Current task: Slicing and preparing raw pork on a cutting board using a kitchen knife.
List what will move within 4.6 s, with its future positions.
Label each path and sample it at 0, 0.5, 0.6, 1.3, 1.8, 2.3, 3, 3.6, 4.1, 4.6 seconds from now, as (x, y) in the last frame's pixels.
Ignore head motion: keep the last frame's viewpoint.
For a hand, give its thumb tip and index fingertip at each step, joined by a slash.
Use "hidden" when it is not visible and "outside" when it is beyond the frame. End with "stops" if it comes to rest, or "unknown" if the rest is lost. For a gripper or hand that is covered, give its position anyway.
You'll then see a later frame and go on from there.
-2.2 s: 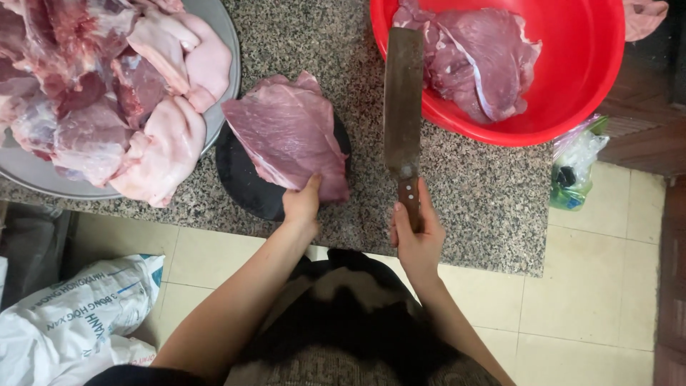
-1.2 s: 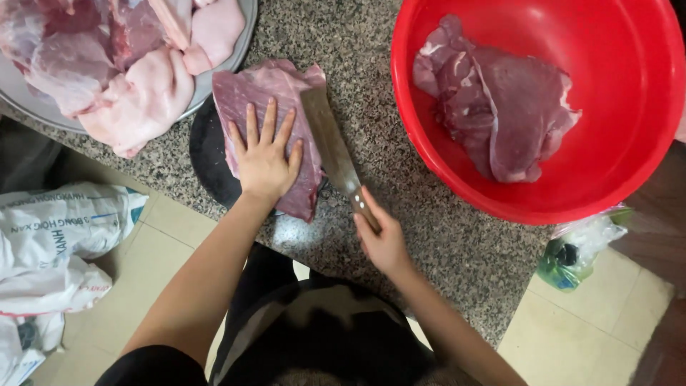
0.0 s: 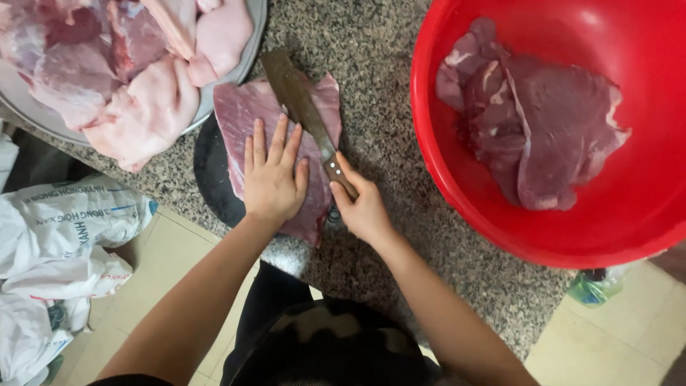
flat slab of lean raw pork: (279, 148) (282, 149) (282, 149) (287, 156) (257, 129) (256, 120) (277, 121) (269, 140) (254, 137) (251, 63)
wooden-handled kitchen knife: (305, 120) (337, 201) (336, 211) (373, 296) (449, 311) (479, 346) (385, 345) (357, 263) (309, 221) (325, 168)
left hand: (305, 161)/(298, 125) (305, 163)/(301, 125) (305, 162)/(301, 123) (301, 174)/(282, 133) (276, 199)/(276, 194) (262, 192)/(263, 189) (263, 184)/(262, 184) (257, 187)/(246, 175) (211, 146)/(210, 128) (241, 149)/(230, 130)
right hand: (332, 185)/(338, 154) (348, 260)/(357, 228) (347, 272)/(356, 238) (386, 375)/(395, 341) (425, 365)/(438, 342) (445, 373)/(443, 364) outside/(390, 381) (382, 311)/(376, 292) (329, 255)/(322, 237) (339, 206)/(339, 185)

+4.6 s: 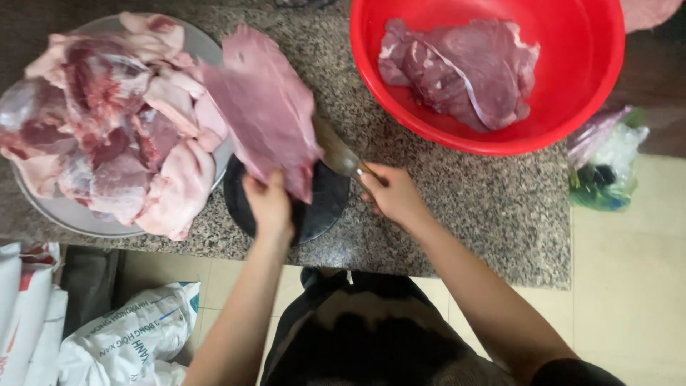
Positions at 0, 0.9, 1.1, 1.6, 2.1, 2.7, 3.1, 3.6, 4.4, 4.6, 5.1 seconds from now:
flat slab of lean raw pork: (263, 113) (304, 151) (307, 151) (296, 151) (295, 146) (299, 144) (305, 146) (308, 149) (299, 160) (301, 162) (306, 162)
wooden-handled kitchen knife: (341, 155) (395, 179) (388, 176) (341, 161) (334, 162) (356, 215) (365, 251) (373, 278) (379, 205) (373, 181) (344, 173)
left hand: (277, 171)/(263, 164) (329, 155)/(339, 133) (317, 163)/(319, 148) (330, 184)/(322, 177) (332, 197)/(326, 167) (336, 198)/(323, 162) (341, 192)/(328, 158) (339, 189)/(328, 156) (320, 179)/(314, 158) (314, 173)/(300, 149) (311, 154)/(291, 151)
right hand: (363, 176)/(356, 166) (406, 238)/(412, 216) (405, 238)/(412, 216) (357, 217)/(366, 189) (352, 219)/(359, 189) (376, 267)/(379, 234) (385, 304)/(388, 270) (397, 330)/(400, 293) (408, 266)/(412, 231) (389, 245)/(398, 210) (360, 227)/(369, 195)

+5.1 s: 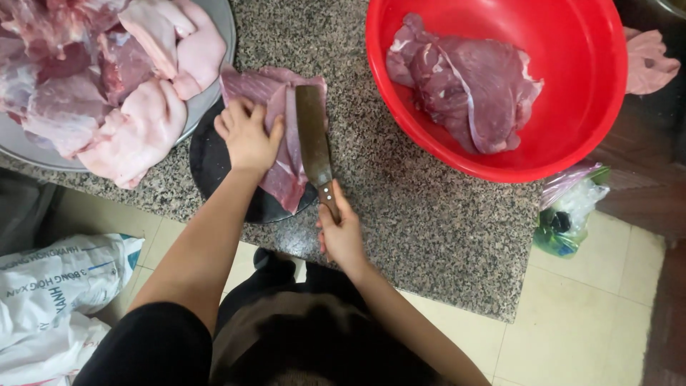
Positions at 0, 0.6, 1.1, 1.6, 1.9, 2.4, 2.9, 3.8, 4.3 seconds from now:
flat slab of lean raw pork: (277, 129) (279, 128) (278, 125) (286, 124) (283, 132) (262, 139) stops
wooden-handled kitchen knife: (315, 150) (305, 134) (294, 110) (310, 169) (349, 233) (376, 202) (373, 196) (302, 230) (302, 230)
left hand: (285, 121)/(262, 112) (282, 121)/(271, 120) (284, 123)/(274, 124) (285, 125)/(273, 132) (274, 125)/(266, 127) (258, 169)/(231, 152) (230, 204)/(201, 183) (229, 217)/(187, 190) (240, 216)/(183, 192)
right hand: (319, 210)/(335, 179) (312, 197)/(327, 164) (306, 174)/(317, 141) (320, 232)/(331, 198) (377, 285)/(379, 256) (387, 258)/(400, 226) (382, 249)/(395, 219) (271, 244)/(270, 245) (216, 249)/(224, 247)

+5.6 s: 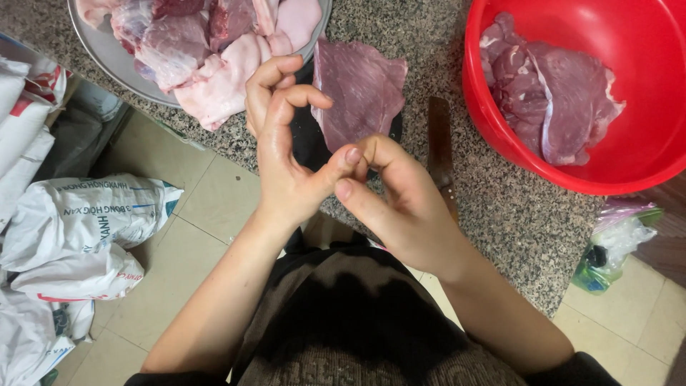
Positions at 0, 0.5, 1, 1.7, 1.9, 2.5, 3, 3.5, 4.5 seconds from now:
flat slab of lean raw pork: (357, 94) (357, 94) (357, 94) (357, 94) (365, 99) (366, 103) stops
wooden-handled kitchen knife: (441, 161) (441, 161) (441, 161) (440, 172) (438, 170) (437, 174) (427, 122) (420, 102) (386, 67)
left hand: (362, 152)/(323, 114) (362, 156)/(323, 118) (366, 154)/(324, 117) (374, 151)/(372, 136) (383, 149)/(386, 129) (391, 119)/(383, 97) (361, 93)/(340, 75) (355, 89)/(348, 61) (351, 95)/(344, 91)
right hand: (340, 192)/(356, 187) (335, 193)/(349, 181) (335, 192)/(349, 181) (423, 230)/(442, 214) (434, 237)/(462, 219) (433, 244)/(441, 232) (414, 211)/(424, 194) (415, 169)/(417, 153) (383, 130)/(388, 105)

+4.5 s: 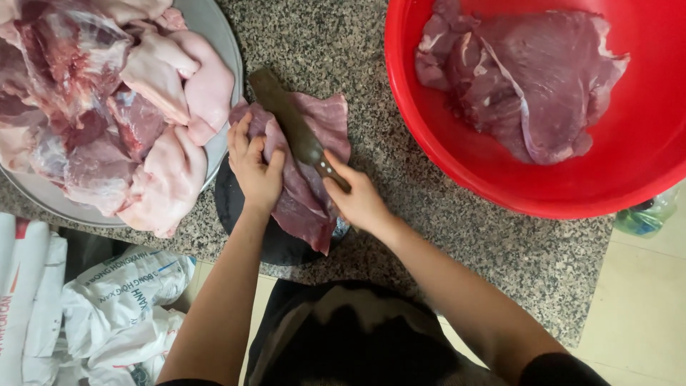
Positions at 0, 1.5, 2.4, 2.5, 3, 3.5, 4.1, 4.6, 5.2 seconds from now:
flat slab of lean raw pork: (295, 163) (293, 176) (294, 179) (291, 178) (286, 173) (284, 174) (285, 175) (296, 183) (293, 173)
wooden-handled kitchen knife: (295, 127) (393, 206) (337, 206) (334, 211) (323, 217) (310, 192) (324, 241) (368, 291) (366, 228)
left hand: (281, 151)/(272, 148) (280, 183)/(296, 162) (302, 213)/(295, 201) (300, 214)/(290, 184) (300, 203)/(281, 171) (297, 204)/(284, 173) (297, 205)/(283, 174) (293, 213)/(294, 177) (290, 154)/(238, 122)
right hand: (325, 183)/(323, 150) (415, 264)/(422, 229) (361, 260)/(366, 225) (359, 265)/(363, 230) (346, 276)/(353, 240) (330, 250)/(337, 213) (342, 302)/(350, 262) (403, 350)/(402, 313) (390, 300)/(399, 261)

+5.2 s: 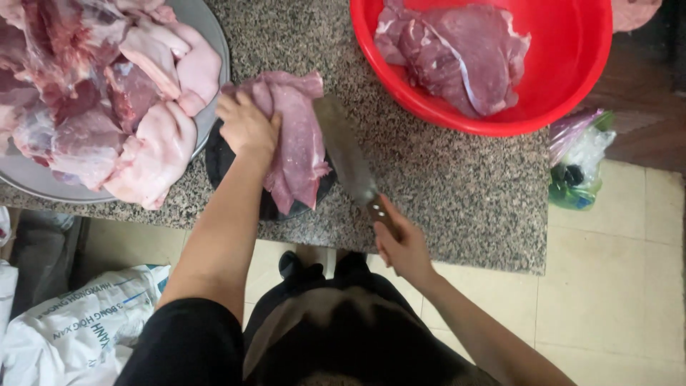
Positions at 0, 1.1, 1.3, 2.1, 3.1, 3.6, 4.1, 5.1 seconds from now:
flat slab of lean raw pork: (283, 134) (287, 135) (288, 133) (300, 141) (288, 135) (283, 132) (291, 145) (300, 158)
wooden-handled kitchen knife: (350, 163) (286, 115) (294, 136) (370, 188) (380, 184) (365, 202) (367, 196) (345, 132)
left hand: (280, 116)/(236, 87) (266, 107)/(249, 111) (267, 107)/(250, 110) (261, 123)/(255, 96) (294, 159)/(262, 151) (278, 154)/(284, 155) (285, 181)/(279, 174) (280, 134)/(244, 120)
right hand: (377, 227)/(381, 195) (307, 168)/(310, 139) (314, 190)/(314, 159) (412, 236)/(403, 203) (409, 240)/(408, 234) (398, 236)/(397, 235) (387, 225)/(386, 226) (373, 202)/(373, 185)

